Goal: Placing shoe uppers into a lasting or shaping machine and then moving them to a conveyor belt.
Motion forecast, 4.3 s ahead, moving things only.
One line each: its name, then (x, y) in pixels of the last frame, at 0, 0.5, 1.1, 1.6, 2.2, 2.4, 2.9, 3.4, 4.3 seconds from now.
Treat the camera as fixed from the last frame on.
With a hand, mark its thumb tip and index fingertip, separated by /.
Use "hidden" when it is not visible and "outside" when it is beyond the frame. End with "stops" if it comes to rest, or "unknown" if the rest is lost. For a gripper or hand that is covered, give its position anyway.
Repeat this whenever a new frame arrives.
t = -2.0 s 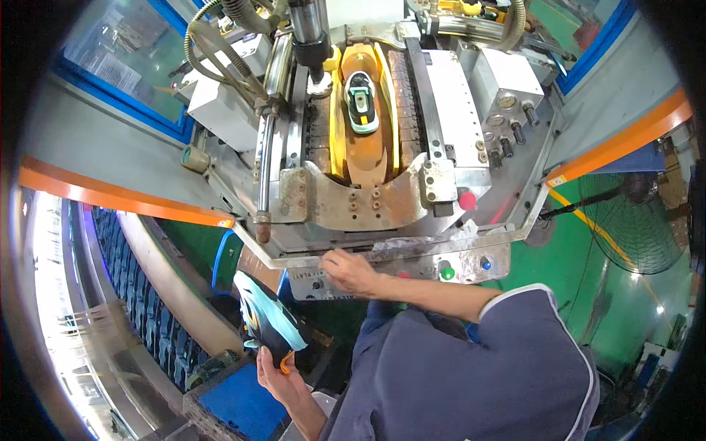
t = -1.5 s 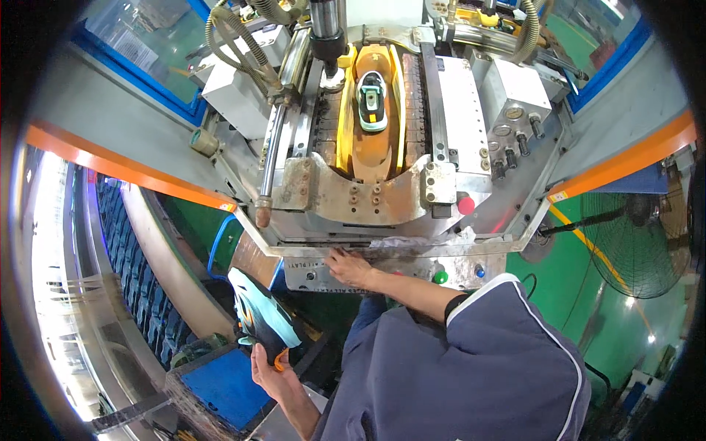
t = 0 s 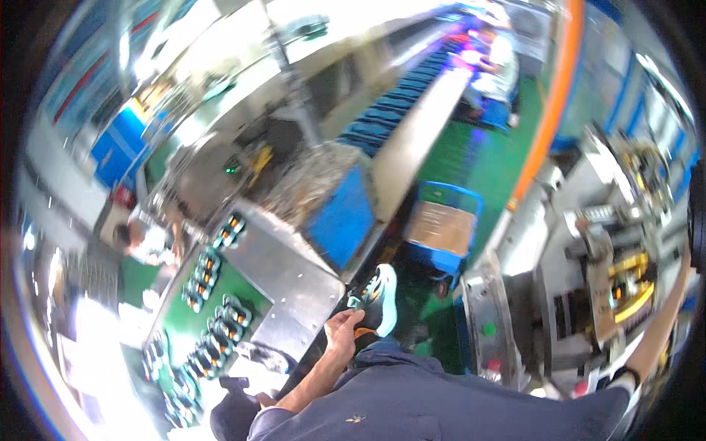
black and mint sneaker: (375, 303) (250, 305) (247, 302) stops
black and mint sneaker: hidden hidden (186, 120) (178, 120) (198, 123) (268, 165) (542, 278) (578, 413) (611, 292)
black and mint sneaker: hidden hidden hidden hidden hidden (606, 307) (606, 307) (610, 296) (485, 232)
left hand: (361, 313)/(358, 312) (247, 310)/(248, 314) (272, 319)/(263, 320) (259, 303)/(246, 310) (260, 255)/(269, 255) (259, 202)/(306, 202) (534, 286)/(542, 261) (605, 310)/(605, 290) (454, 226)/(457, 225)
right hand: (672, 213)/(685, 205) (598, 146)/(597, 141) (208, 93)/(211, 81) (185, 114)/(190, 103) (214, 110)/(199, 97) (274, 155)/(253, 141) (532, 301)/(560, 290) (579, 420)/(591, 426) (602, 289)/(619, 295)

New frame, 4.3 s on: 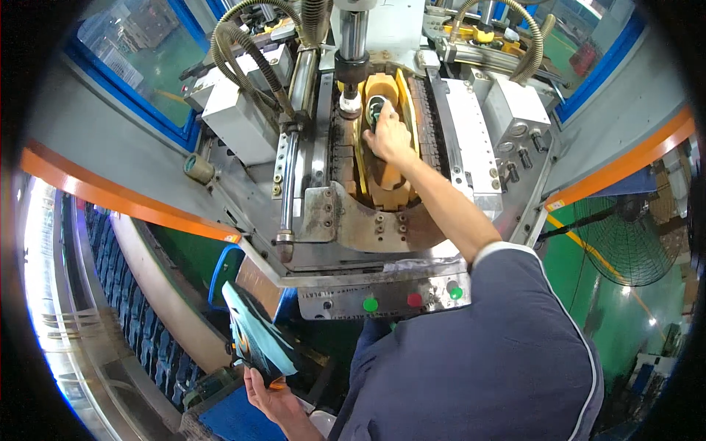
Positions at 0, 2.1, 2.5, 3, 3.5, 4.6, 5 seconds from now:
black and mint sneaker: hidden hidden hidden hidden hidden (440, 183) (389, 124)
black and mint sneaker: (257, 336) outside outside outside hidden hidden hidden
black and mint sneaker: hidden hidden hidden hidden outside (334, 273) (526, 199)
left hand: (251, 372)/(250, 359) outside outside outside (335, 434)/(333, 430) (333, 319)/(313, 290) (387, 135)/(364, 134)

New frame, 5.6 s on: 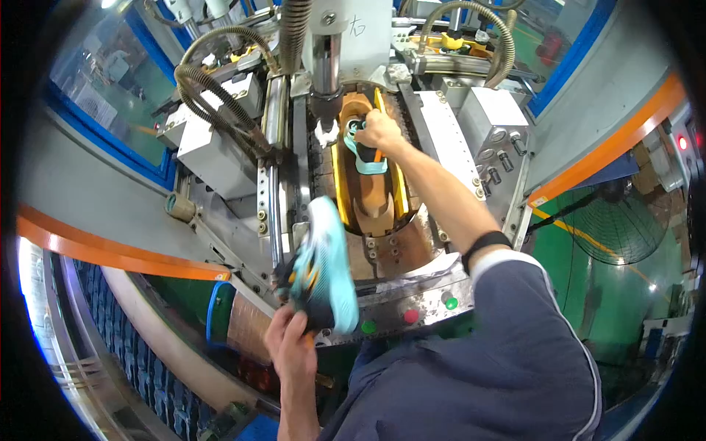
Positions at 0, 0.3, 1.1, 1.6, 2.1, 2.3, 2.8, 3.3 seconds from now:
black and mint sneaker: (320, 270) (261, 369) (292, 371) (315, 362) outside outside outside outside
black and mint sneaker: (365, 146) (359, 146) (380, 143) (380, 143) (380, 143) (380, 143) hidden hidden
left hand: (301, 316)/(300, 302) (265, 405)/(261, 395) (280, 407)/(280, 396) (291, 397)/(288, 383) (348, 440)/(344, 438) outside outside outside
right hand: (363, 134)/(377, 122) (353, 166)/(357, 138) (350, 248)/(348, 228) outside outside (234, 53)/(227, 39) (168, 231)/(159, 222) (184, 423)/(180, 409)

